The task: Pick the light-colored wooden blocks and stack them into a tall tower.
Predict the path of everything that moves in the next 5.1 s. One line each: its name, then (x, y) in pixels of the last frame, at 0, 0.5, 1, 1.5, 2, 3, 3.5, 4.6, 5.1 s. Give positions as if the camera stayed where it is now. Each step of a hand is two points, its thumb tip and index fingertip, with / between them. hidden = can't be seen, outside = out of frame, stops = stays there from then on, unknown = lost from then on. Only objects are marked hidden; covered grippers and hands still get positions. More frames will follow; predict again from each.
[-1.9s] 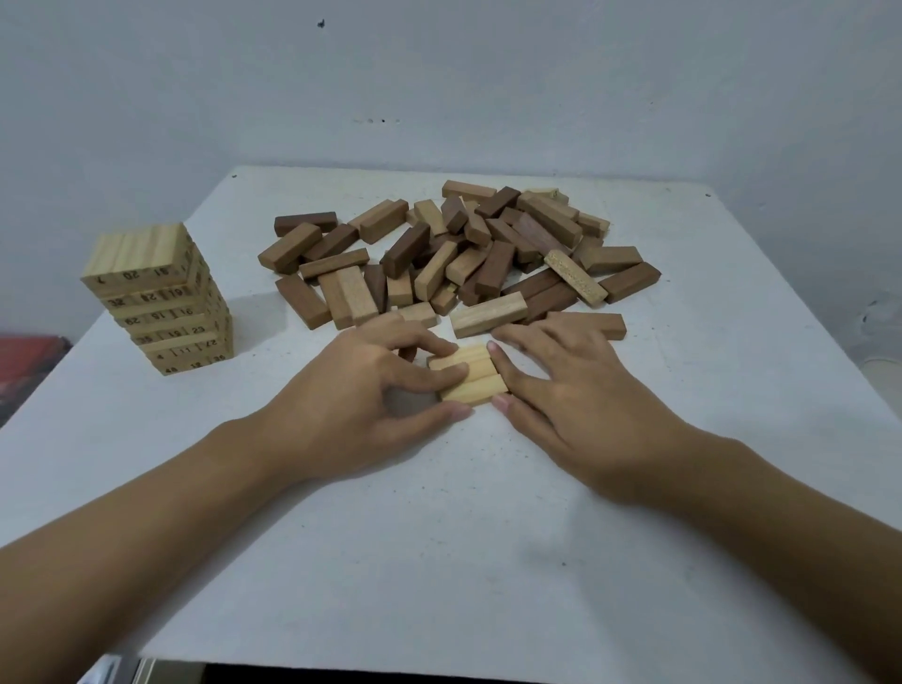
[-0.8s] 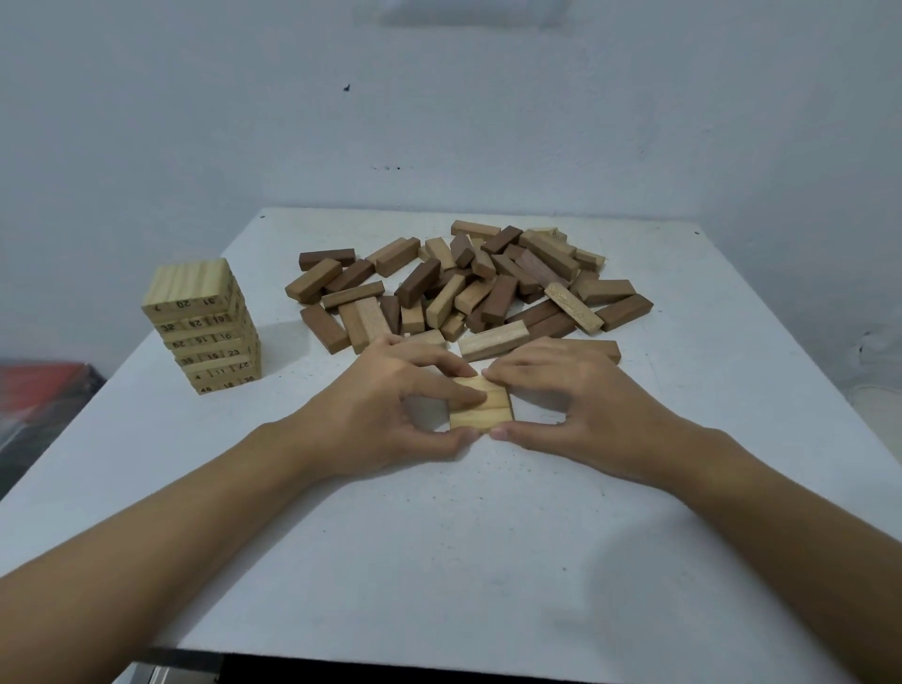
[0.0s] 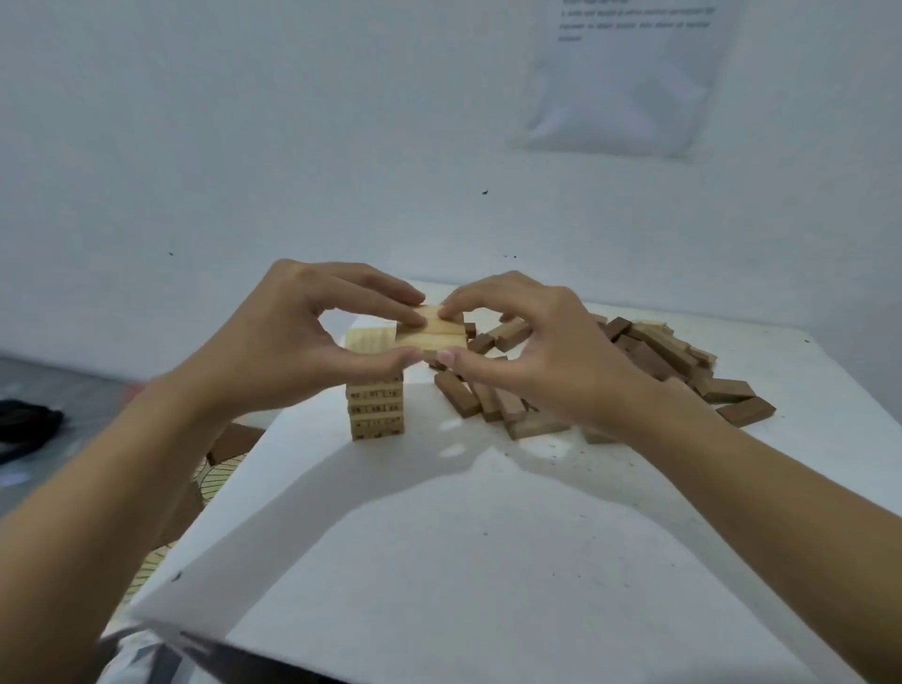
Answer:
row of three light wooden blocks: (430, 330) (377, 332) (374, 337) stops
medium brown wooken block: (714, 449) (714, 449) (714, 449) (714, 449) (714, 449) (714, 449) (714, 449) hidden (743, 464)
left hand: (419, 358)/(423, 322) (367, 353)/(374, 326) (362, 358)/(361, 303) (368, 368)/(360, 322) (354, 361)/(351, 323) (332, 374)/(328, 328) (410, 448)/(411, 461) (586, 387)/(583, 365) (607, 396)/(598, 392)
right hand: (443, 357)/(440, 319) (383, 348)/(381, 319) (387, 347)/(389, 304) (393, 352)/(412, 311) (393, 354)/(405, 315) (419, 355)/(417, 320) (535, 427)/(534, 437) (627, 391)/(607, 378) (643, 381)/(641, 404)

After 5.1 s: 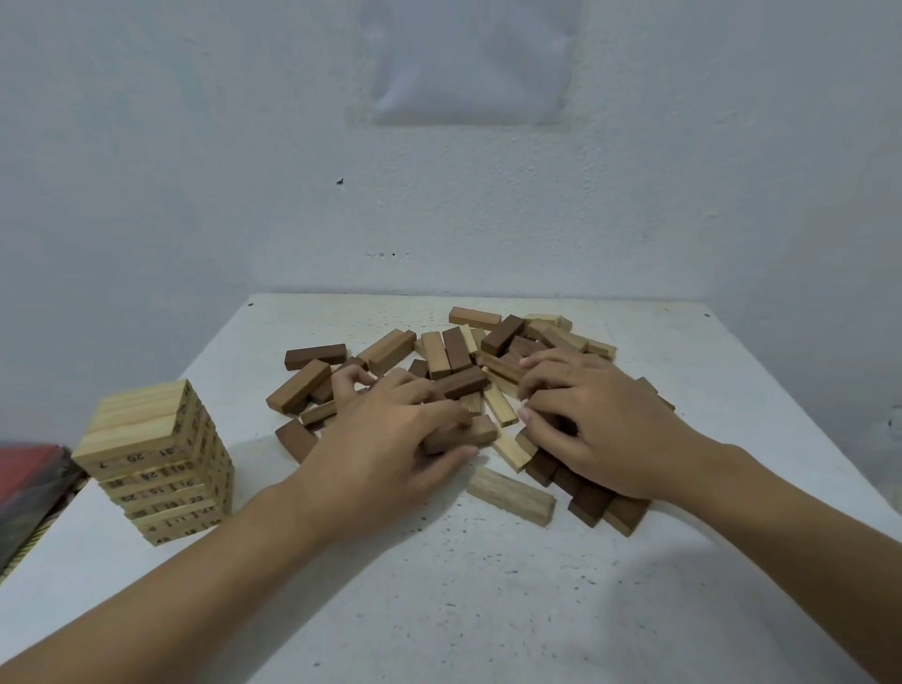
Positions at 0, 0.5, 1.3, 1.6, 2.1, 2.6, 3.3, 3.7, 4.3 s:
light wooden block: (510, 451) (510, 451) (510, 451) (512, 451) (509, 450) (451, 468) (437, 580) (430, 579) (428, 577)
light wooden block: hidden hidden (493, 377) (498, 385) (530, 397) (515, 517) (464, 573) stops
medium brown wooken block: (627, 513) (658, 534) stops
left hand: (475, 437)/(474, 426) (413, 387)/(423, 381) (505, 409)/(494, 413) (506, 436)/(501, 426) (505, 448)/(498, 429) (462, 475)/(475, 453) (452, 580)/(452, 575) (438, 572)/(435, 563) (436, 572)/(436, 562)
right hand: (522, 407)/(529, 427) (528, 425)/(538, 437) (494, 376)/(507, 378) (496, 380)/(511, 388) (545, 390)/(536, 377) (535, 504)/(517, 504) (451, 539)/(454, 523) (458, 489)/(457, 495) (489, 402)/(485, 393)

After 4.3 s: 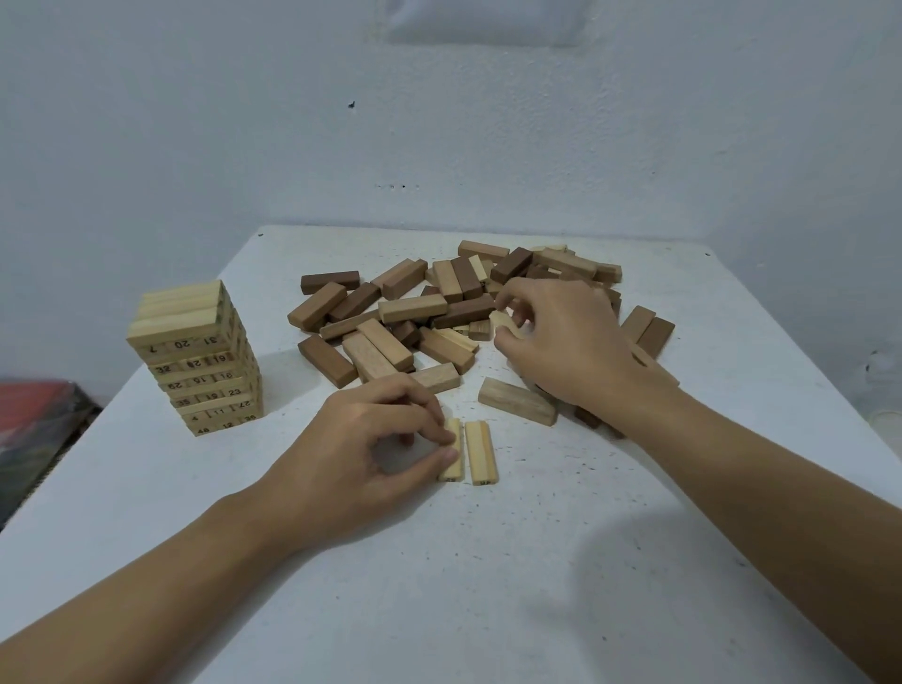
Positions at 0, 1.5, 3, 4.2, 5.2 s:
light wooden block: (451, 451) (456, 451) (159, 310) (133, 299) (145, 302)
light wooden block: (481, 451) (478, 450) (199, 307) (162, 296) (173, 298)
light wooden block: (505, 326) (499, 445) (238, 302) (195, 292) (208, 293)
left hand: (456, 451)/(455, 446) (477, 486)/(474, 418) (175, 362)/(200, 276) (106, 332)/(123, 242) (141, 345)/(152, 284)
right hand: (502, 318)/(497, 311) (483, 486)/(469, 414) (205, 355)/(209, 278) (187, 289)/(214, 242) (200, 329)/(209, 281)

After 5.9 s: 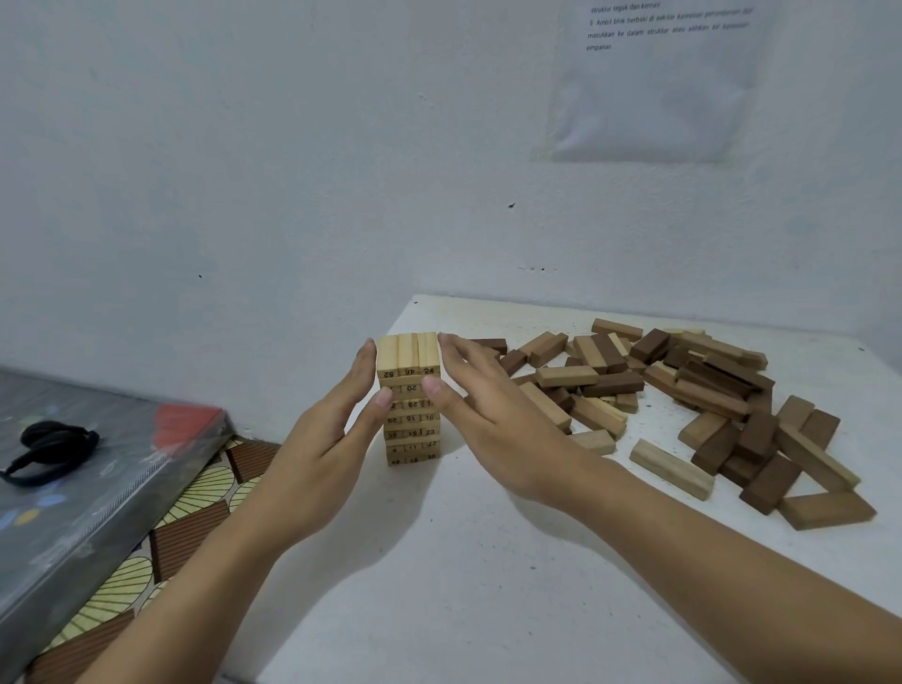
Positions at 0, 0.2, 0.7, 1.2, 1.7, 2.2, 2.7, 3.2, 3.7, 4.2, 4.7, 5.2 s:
light wooden block: hidden hidden hidden hidden hidden hidden hidden hidden (611, 382) (609, 382) (608, 375) (681, 415)
left hand: (387, 394)/(382, 341) (385, 391)/(378, 335) (386, 387)/(383, 334) (387, 384)/(387, 338) (373, 405)/(359, 351) (485, 483)/(490, 484) (598, 431)/(589, 418) (614, 384)/(591, 388) (628, 402)/(603, 409) (626, 410)/(599, 402) (623, 408)/(601, 404) (630, 403)/(610, 407)
right hand: (427, 376)/(429, 335) (421, 363)/(429, 311) (420, 373)/(410, 341) (423, 367)/(413, 340) (458, 367)/(449, 341) (609, 463)/(592, 454) (649, 455)/(635, 452) (625, 393)/(607, 379) (652, 380)/(636, 380) (607, 385)/(605, 386) (607, 375)/(612, 371) (694, 431)/(673, 404)

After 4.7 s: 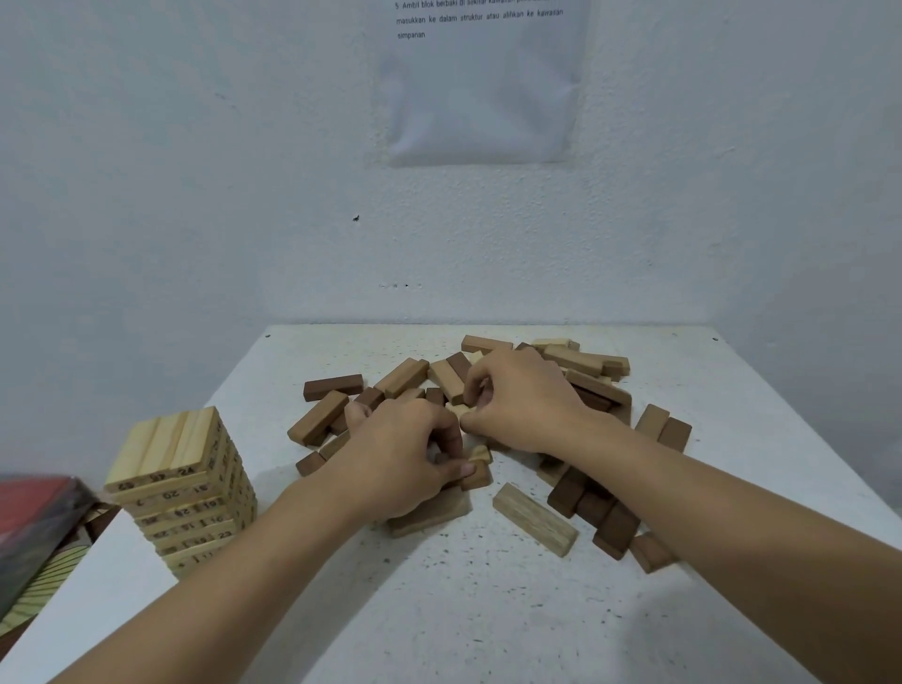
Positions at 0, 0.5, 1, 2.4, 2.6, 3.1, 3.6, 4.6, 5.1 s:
light wooden block: (476, 453) (473, 454) (433, 592) (429, 584) (437, 596) (446, 601) (448, 605) (449, 563) (449, 562)
light wooden block: (461, 412) (515, 470) (510, 578) (493, 589) (493, 589) (469, 594) (468, 603) (460, 580) (461, 580)
light wooden block: hidden hidden hidden (489, 387) (491, 506) (495, 590) (492, 598) (466, 604) (466, 602)
left hand: (476, 452)/(453, 449) (482, 445)/(463, 452) (445, 585)/(449, 557) (437, 583)/(437, 545) (441, 591)/(440, 558) (462, 603)/(453, 577) (465, 625)/(460, 586) (455, 631)/(460, 576) (456, 625)/(459, 571)
right hand: (460, 412)/(466, 406) (530, 487)/(506, 459) (498, 585)/(495, 563) (486, 402)/(472, 373) (490, 524)/(478, 495) (492, 630)/(487, 591) (505, 601)/(481, 594) (495, 610)/(491, 548) (496, 608)/(497, 545)

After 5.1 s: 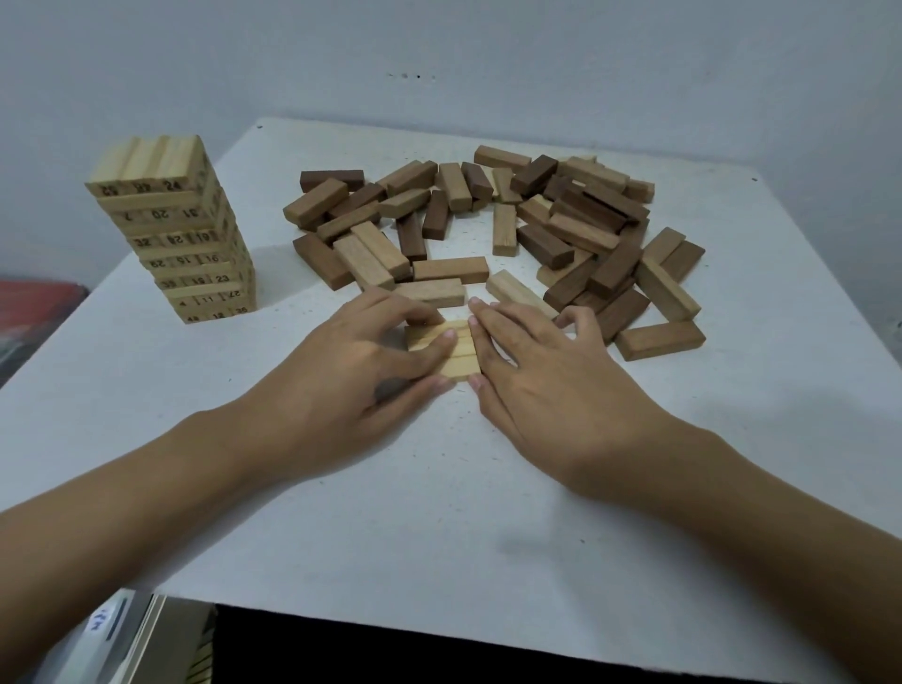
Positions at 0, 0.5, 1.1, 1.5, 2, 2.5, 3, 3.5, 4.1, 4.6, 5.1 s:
light wooden block: (441, 331) (443, 334) (316, 255) (124, 93) (133, 119) (129, 118) (136, 122) (139, 125) (138, 125) (141, 125) (134, 121)
light wooden block: (451, 348) (453, 351) (325, 281) (126, 115) (132, 133) (137, 137) stops
light wooden block: (454, 367) (453, 369) (327, 310) (133, 143) (138, 154) (145, 160) (150, 162) (151, 166) (149, 166) (153, 167) (146, 164)
left hand: (443, 373)/(450, 340) (445, 379)/(455, 340) (299, 331)/(310, 278) (86, 154)/(118, 105) (94, 157)/(139, 128) (62, 189)/(62, 106) (103, 180)/(140, 131) (101, 184)/(142, 139) (112, 188)/(155, 143) (111, 191)/(159, 157) (98, 190)/(103, 126)
right hand: (482, 368)/(488, 332) (466, 375)/(450, 330) (356, 312)/(347, 257) (168, 148)/(152, 101) (170, 159)/(149, 123) (174, 186)/(202, 112) (172, 169)/(194, 112) (177, 167)/(187, 119) (169, 158)/(188, 126) (170, 166)/(193, 129) (171, 161)/(201, 115)

